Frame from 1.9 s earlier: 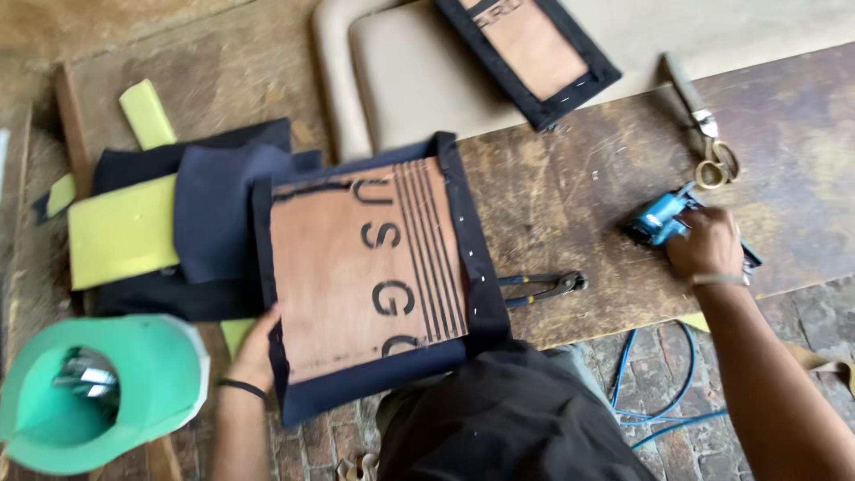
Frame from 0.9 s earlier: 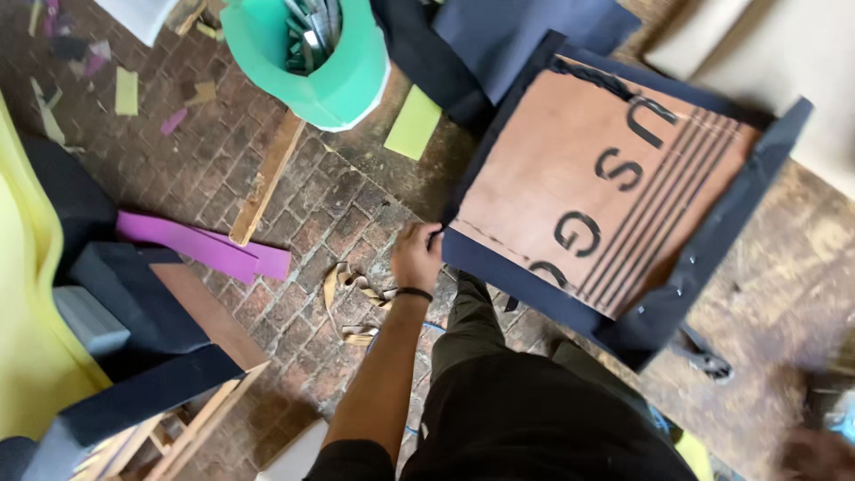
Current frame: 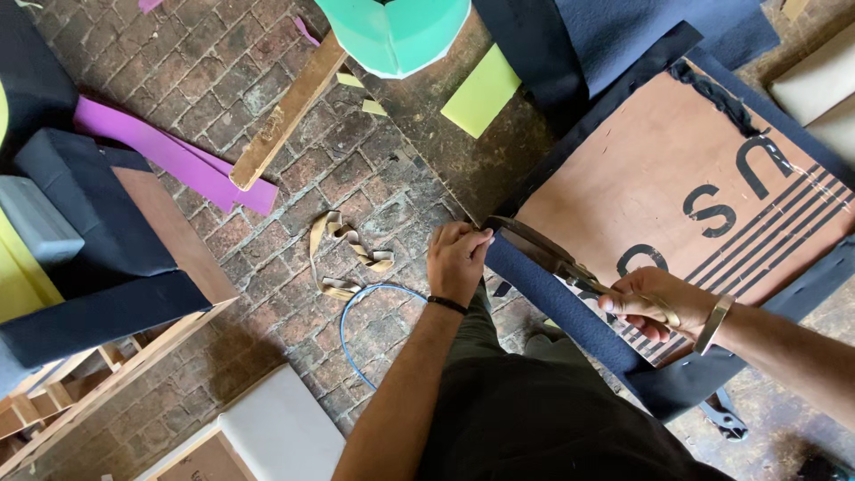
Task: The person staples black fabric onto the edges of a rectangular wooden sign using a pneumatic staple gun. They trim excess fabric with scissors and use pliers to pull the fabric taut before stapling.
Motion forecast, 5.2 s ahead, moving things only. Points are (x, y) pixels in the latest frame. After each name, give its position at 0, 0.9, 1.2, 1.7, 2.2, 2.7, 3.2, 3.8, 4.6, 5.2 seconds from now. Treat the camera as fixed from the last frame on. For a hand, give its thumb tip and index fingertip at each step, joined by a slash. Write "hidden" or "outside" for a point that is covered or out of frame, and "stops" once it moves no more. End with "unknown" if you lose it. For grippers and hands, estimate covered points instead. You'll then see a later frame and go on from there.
wooden panel lettered USG with black fabric edges: (681, 220) (667, 222) (700, 238) (685, 251) (664, 226) (681, 246) (678, 239) (650, 235) (654, 259) (645, 233)
large brass-handled scissors: (574, 274) (531, 195) (546, 231) (566, 374) outside outside (590, 472) (570, 435) (538, 430) (616, 479)
larger dark fabric offcut: hidden hidden hidden hidden hidden hidden hidden (567, 363) (553, 376) (542, 218)
left hand: (490, 238)/(487, 235) (480, 211)/(479, 208) (496, 236)/(494, 231) (501, 274)/(497, 279) (632, 388)/(617, 384) (645, 408)/(640, 403) (615, 396)/(609, 392) (550, 371)/(548, 369) (526, 384)/(526, 367) (529, 272)/(530, 243)
right hand: (603, 298)/(626, 318) (581, 193)/(580, 162) (596, 235)/(606, 216) (557, 414)/(570, 413) outside outside outside (565, 473)/(537, 477) (506, 452)/(485, 463) outside

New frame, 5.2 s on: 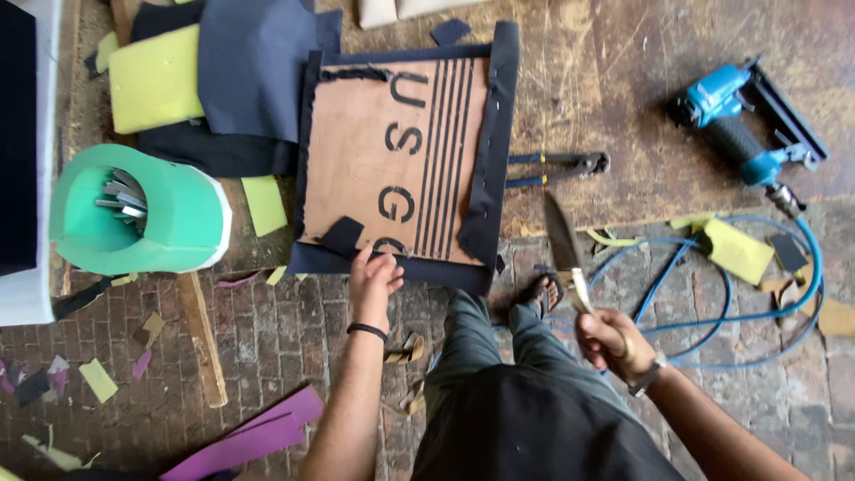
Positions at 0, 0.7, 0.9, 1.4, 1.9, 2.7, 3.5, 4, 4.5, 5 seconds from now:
wooden panel lettered USG with black fabric edges: (398, 160) (412, 155) (419, 176) (400, 132) (451, 97) (536, 113) (569, 93) (558, 95) (532, 108) (515, 111)
large brass-handled scissors: (573, 278) (490, 233) (476, 226) (493, 208) (552, 242) (618, 360) (624, 307) (603, 305) (591, 302) (565, 296)
left hand: (385, 258)/(373, 245) (324, 193)/(311, 185) (323, 156)/(314, 165) (312, 182)/(321, 180) (391, 186)/(385, 187) (583, 246)/(573, 255) (627, 232)/(615, 238) (612, 237)/(612, 243) (546, 256)/(546, 261) (522, 260)/(523, 263)
right hand: (582, 319)/(592, 341) (510, 274)/(523, 296) (498, 265)/(511, 288) (505, 258)/(515, 280) (552, 292)/(560, 306) (602, 415)/(598, 422) (591, 353)/(570, 367) (561, 347)/(559, 368) (621, 353)/(604, 378) (581, 345)/(590, 364)

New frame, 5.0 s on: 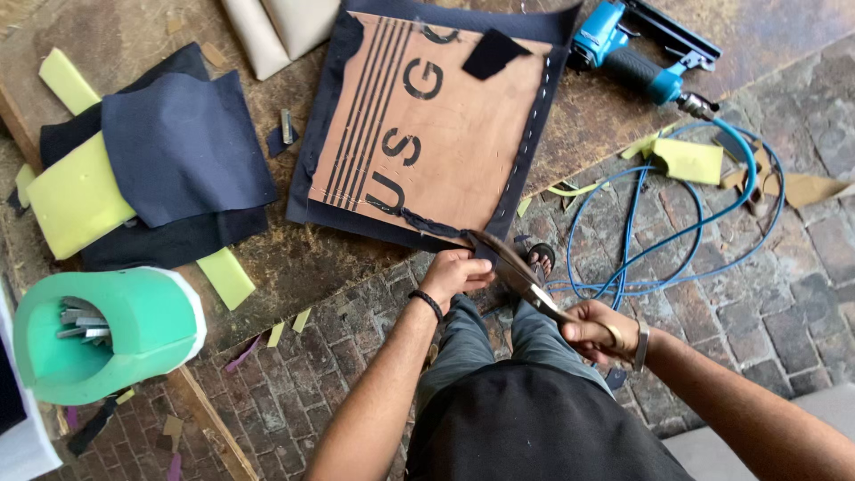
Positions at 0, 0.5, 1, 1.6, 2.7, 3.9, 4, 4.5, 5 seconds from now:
wooden panel lettered USG with black fabric edges: (427, 127) (423, 143) (414, 131) (380, 123) (369, 128) (357, 76) (321, 56) (332, 86) (325, 76)
large brass-handled scissors: (534, 294) (440, 299) (339, 218) (316, 210) (229, 152) (216, 104) stops
blue-handled pincer pliers: (433, 171) (433, 171) (433, 171) (433, 171) (433, 171) (433, 171) (433, 171) (412, 159) outside
small dark fabric offcut: hidden hidden hidden (190, 217) (137, 255) hidden hidden hidden hidden
left hand: (485, 266)/(488, 268) (387, 304)/(384, 275) (307, 213)/(303, 217) (289, 236)/(288, 236) (235, 261)/(235, 261) (284, 163)/(282, 159) (277, 163)/(269, 154) (302, 177)/(292, 168) (318, 186)/(313, 182)
right hand: (566, 330)/(581, 342) (486, 322)/(507, 332) (398, 225)/(429, 239) (376, 221)/(406, 226) (290, 173)/(313, 165) (464, 41)/outside (442, 18)/outside (458, 204)/(438, 164) outside

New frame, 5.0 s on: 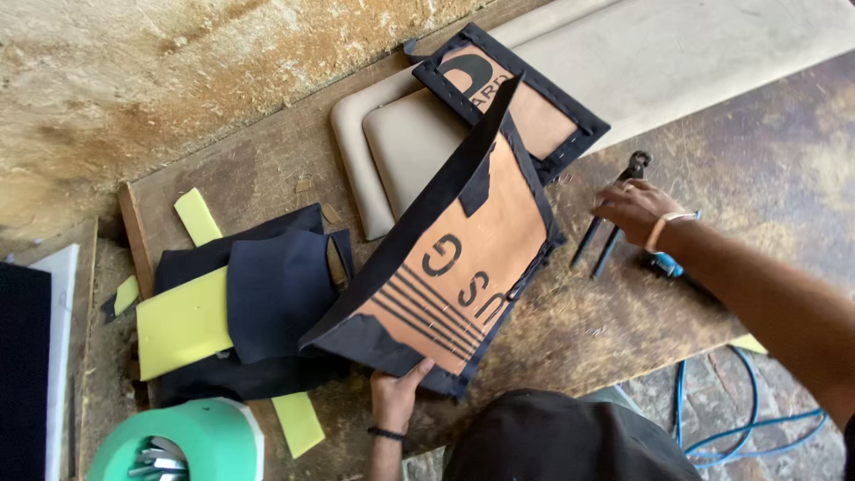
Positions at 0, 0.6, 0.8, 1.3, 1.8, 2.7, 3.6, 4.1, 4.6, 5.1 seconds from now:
wooden panel lettered USG with black fabric edges: (448, 261) (508, 297) (544, 279) (556, 277) (567, 290) (521, 292) (535, 292) (535, 292) (528, 295) (512, 268)
blue pneumatic staple gun: (671, 261) (671, 261) (671, 261) (671, 261) (671, 261) (671, 261) (625, 186) (603, 168) (603, 207) (629, 313)
blue-handled pincer pliers: (615, 211) (644, 178) stops
left hand: (428, 359)/(417, 349) (472, 368)/(460, 348) (500, 259)/(502, 227) (558, 141)/(576, 130) (592, 148)/(586, 163) (531, 152)/(519, 152) (543, 167)/(508, 151) (512, 160)/(502, 150) (551, 232)/(496, 153) (504, 266)/(473, 213)
right hand: (608, 222)/(578, 208) (613, 201)/(619, 177) (581, 185)/(595, 138) (599, 186)/(605, 147) (618, 158)/(605, 166) (551, 165)/(542, 178) (630, 206)/(627, 180) (603, 190)/(603, 175) (598, 232)/(610, 231) (580, 343)/(581, 286)

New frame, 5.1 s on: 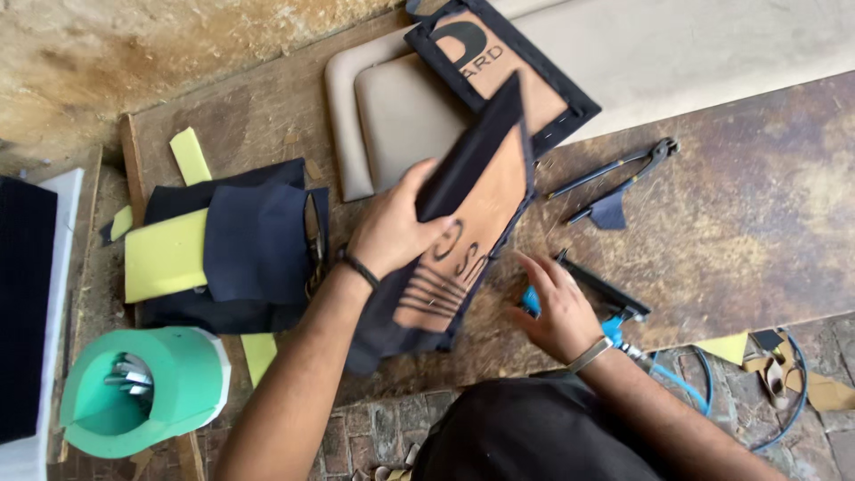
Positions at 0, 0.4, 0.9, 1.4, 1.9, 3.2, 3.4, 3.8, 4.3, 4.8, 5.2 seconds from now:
wooden panel lettered USG with black fabric edges: (454, 227) (415, 226) (388, 241) (407, 228) (405, 228) (408, 234) (400, 252) (436, 251) (445, 248) (453, 242) (460, 246)
blue pneumatic staple gun: (588, 301) (588, 301) (588, 301) (588, 301) (588, 301) (406, 346) (481, 306) (525, 254) (555, 220) (565, 177) (552, 195)
left hand: (443, 223)/(424, 168) (329, 354)/(340, 287) (330, 320)/(327, 285) (327, 308)/(325, 289) (347, 307)/(333, 262) (362, 322)/(330, 260) (331, 342)/(344, 260) (442, 134)/(492, 119) (480, 192)/(496, 113) (473, 196)/(480, 114) (474, 200)/(484, 118)
right hand: (513, 313)/(523, 256) (386, 312)/(348, 309) (346, 335)/(349, 314) (359, 294)/(357, 308) (455, 299)/(456, 290) (408, 374)/(409, 342) (466, 330)/(475, 294) (509, 275)/(517, 237) (541, 244)/(549, 210) (550, 207)/(558, 182) (540, 219)/(546, 183)

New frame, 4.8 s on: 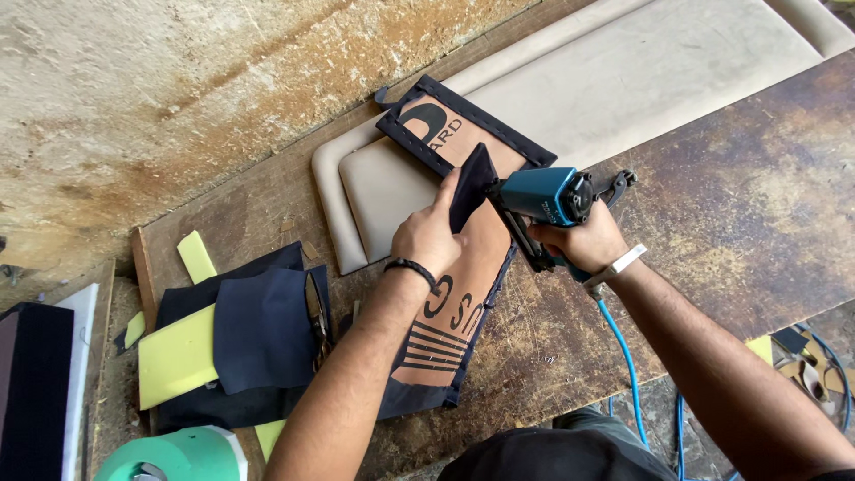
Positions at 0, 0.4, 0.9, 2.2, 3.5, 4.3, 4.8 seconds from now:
wooden panel lettered USG with black fabric edges: (452, 287) (459, 290) (449, 293) (435, 293) (423, 300) (416, 293) (389, 328)
blue pneumatic staple gun: (541, 207) (535, 227) (498, 339) (437, 425) (401, 462) (529, 387) (529, 387)
left hand: (462, 240)/(453, 167) (463, 244)/(456, 170) (408, 293)/(423, 244) (384, 348)/(380, 286) (348, 329)/(385, 283) (332, 361)/(339, 338) (342, 405)/(358, 376)
right hand: (534, 236)/(536, 212) (528, 249)/(525, 215) (504, 354)/(507, 339) (465, 418)/(473, 406) (453, 439)/(463, 423) (550, 345)/(561, 314) (487, 323)/(469, 276)

